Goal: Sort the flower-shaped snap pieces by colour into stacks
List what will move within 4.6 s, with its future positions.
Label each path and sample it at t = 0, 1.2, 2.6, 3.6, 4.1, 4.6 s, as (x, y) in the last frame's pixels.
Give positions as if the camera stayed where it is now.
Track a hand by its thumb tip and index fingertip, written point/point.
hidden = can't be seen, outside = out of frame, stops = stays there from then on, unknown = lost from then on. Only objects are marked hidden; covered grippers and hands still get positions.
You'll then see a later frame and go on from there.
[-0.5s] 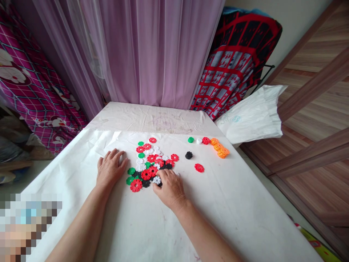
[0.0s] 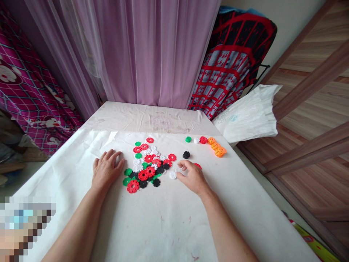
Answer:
white flower snap piece: (179, 170) (174, 175) stops
red flower snap piece: (172, 157) (172, 157) (197, 166) stops
black flower snap piece: (166, 167) (166, 167) (166, 167) (166, 166) (174, 162) (188, 151)
right hand: (179, 173)/(177, 166) (176, 168)/(172, 164) (197, 169)/(195, 163) (165, 169)/(163, 164) (173, 164)/(172, 161) (187, 153)/(186, 148)

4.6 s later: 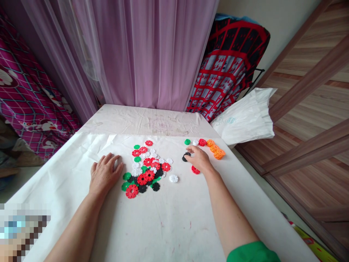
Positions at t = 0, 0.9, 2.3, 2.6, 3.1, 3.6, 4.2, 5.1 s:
red flower snap piece: (166, 167) (166, 166) (196, 168) (196, 166) (195, 169) stops
black flower snap piece: (159, 173) (159, 173) (159, 173) (159, 173) (160, 173) (187, 157) (192, 159) (186, 156)
right hand: (187, 156)/(185, 150) (169, 170)/(166, 168) (197, 171)/(197, 165) (191, 166)/(190, 166) (160, 176)/(159, 171) (187, 161)/(187, 156) (191, 161)/(191, 157) (188, 155)/(186, 155)

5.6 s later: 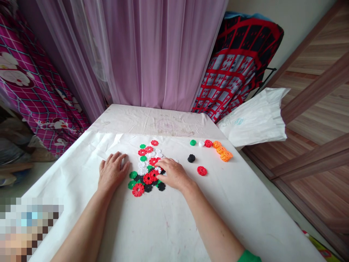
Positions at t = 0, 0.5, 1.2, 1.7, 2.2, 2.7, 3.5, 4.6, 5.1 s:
white flower snap piece: (158, 170) (159, 170) (177, 163) (182, 169) hidden hidden hidden hidden hidden
white flower snap piece: (173, 169) (173, 169) (173, 169) (173, 169) (174, 166) (181, 168) hidden hidden hidden
white flower snap piece: (175, 161) (175, 161) (175, 161) (175, 161) (175, 161) (175, 161) (175, 162) (179, 165) (180, 168)
right hand: (160, 174)/(154, 166) (162, 173)/(150, 167) (178, 167)/(177, 163) (182, 170)/(180, 169) (176, 168)/(174, 164) (183, 170)/(180, 168) (178, 163)/(175, 161) (183, 164)/(181, 163) (186, 167)/(183, 166)

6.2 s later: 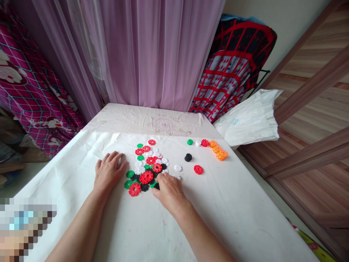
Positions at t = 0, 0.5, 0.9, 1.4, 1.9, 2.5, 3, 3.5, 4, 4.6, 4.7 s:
black flower snap piece: (157, 186) (158, 188) (155, 189) (152, 185) (190, 154) (188, 156) stops
red flower snap piece: (157, 167) (157, 167) (157, 167) (157, 167) (157, 167) (157, 167) (157, 167) (157, 167) (156, 169) (192, 158) (201, 162)
right hand: (155, 188)/(157, 182) (161, 188)/(162, 184) (158, 192)/(157, 185) (156, 186)/(152, 184) (192, 153)/(193, 154) (186, 164)/(185, 164) (178, 180)/(175, 174) (179, 173)/(177, 171) (156, 173)/(156, 167) (194, 159)/(193, 157) (203, 162)/(202, 161)

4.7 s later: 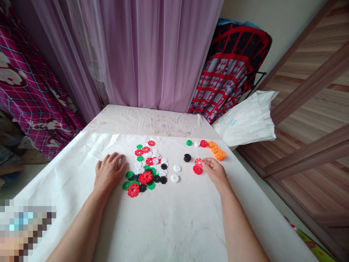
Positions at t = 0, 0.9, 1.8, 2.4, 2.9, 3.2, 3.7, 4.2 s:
red flower snap piece: (148, 177) (148, 177) (178, 165) (200, 167) (198, 168) stops
red flower snap piece: (142, 179) (142, 179) (142, 179) (142, 179) (142, 179) (144, 177) (149, 172) (204, 167)
right hand: (202, 162)/(201, 161) (170, 173)/(166, 172) (177, 167)/(175, 161) (199, 168)/(197, 163) (196, 166)/(191, 163) (148, 181)/(143, 178) (149, 175)/(148, 169) (205, 168)/(205, 166)

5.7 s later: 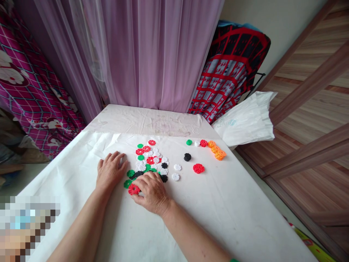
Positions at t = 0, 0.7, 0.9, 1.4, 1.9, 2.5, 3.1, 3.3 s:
red flower snap piece: (134, 189) (209, 166) (202, 166) (198, 167) (198, 168) (206, 155) stops
red flower snap piece: hidden hidden hidden (198, 170) (198, 171) (206, 158) stops
right hand: (131, 194)/(133, 186) (212, 163)/(211, 162) (205, 164)/(203, 162) (193, 168)/(199, 161) (195, 170)/(197, 163) (202, 156)/(208, 152) (208, 166)/(203, 161) (208, 162)/(204, 157)

